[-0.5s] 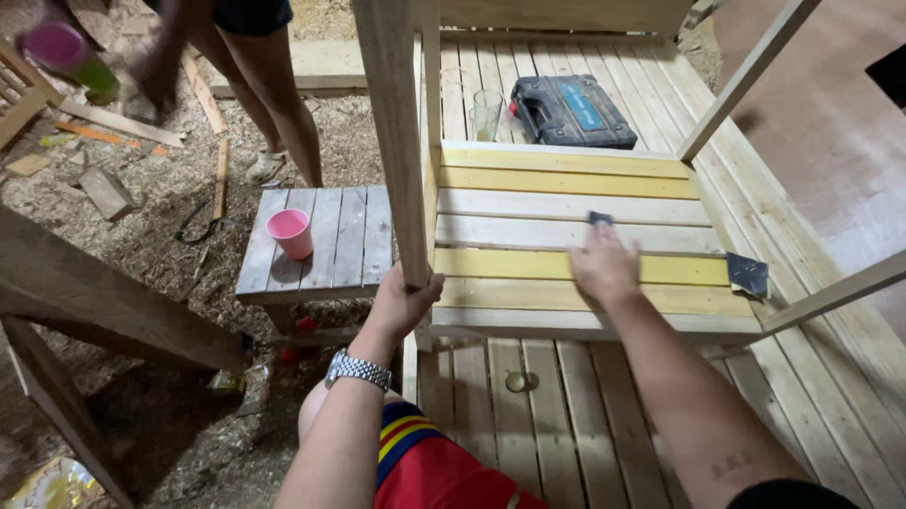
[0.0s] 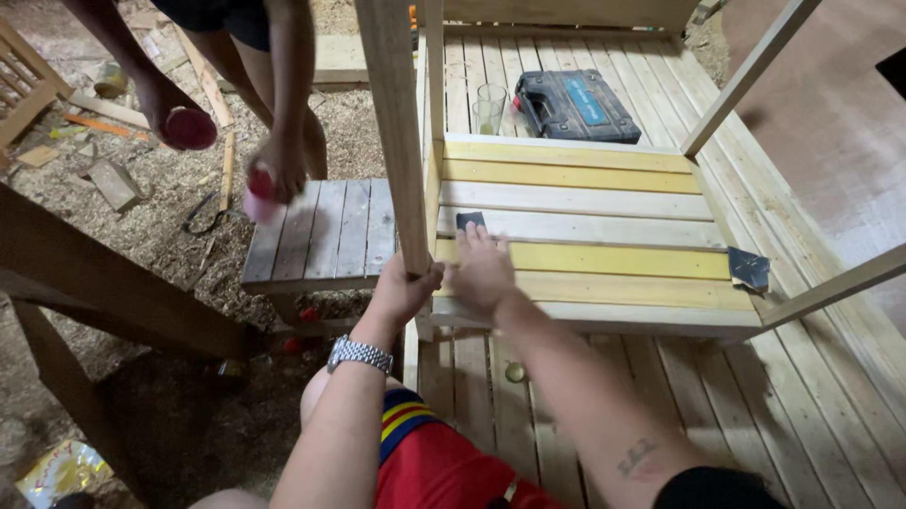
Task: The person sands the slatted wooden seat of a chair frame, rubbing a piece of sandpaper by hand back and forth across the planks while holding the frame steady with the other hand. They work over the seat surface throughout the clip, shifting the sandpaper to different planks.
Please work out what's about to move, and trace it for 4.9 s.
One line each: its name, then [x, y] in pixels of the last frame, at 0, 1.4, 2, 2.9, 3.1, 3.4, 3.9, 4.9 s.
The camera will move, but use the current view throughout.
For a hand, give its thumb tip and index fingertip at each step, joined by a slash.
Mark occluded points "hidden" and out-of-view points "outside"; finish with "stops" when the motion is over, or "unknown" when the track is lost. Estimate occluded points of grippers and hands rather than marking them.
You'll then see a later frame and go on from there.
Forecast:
small dark sandpaper piece: [470, 222] [599, 249] [600, 254] [643, 254] [668, 260] [551, 254] [708, 274] [571, 288]
left hand: [442, 267]/[431, 268] [440, 269]/[430, 268] [437, 267]/[428, 272] [429, 265]/[420, 273] [424, 264]/[415, 265] [420, 264]/[413, 270] [422, 265]/[414, 268] [428, 263]/[421, 266]
right hand: [446, 266]/[463, 231] [578, 277]/[587, 273] [595, 284]/[598, 262] [635, 279]/[641, 259] [629, 279]/[652, 261] [528, 298]/[547, 266] [660, 293]/[700, 278] [549, 332]/[563, 302]

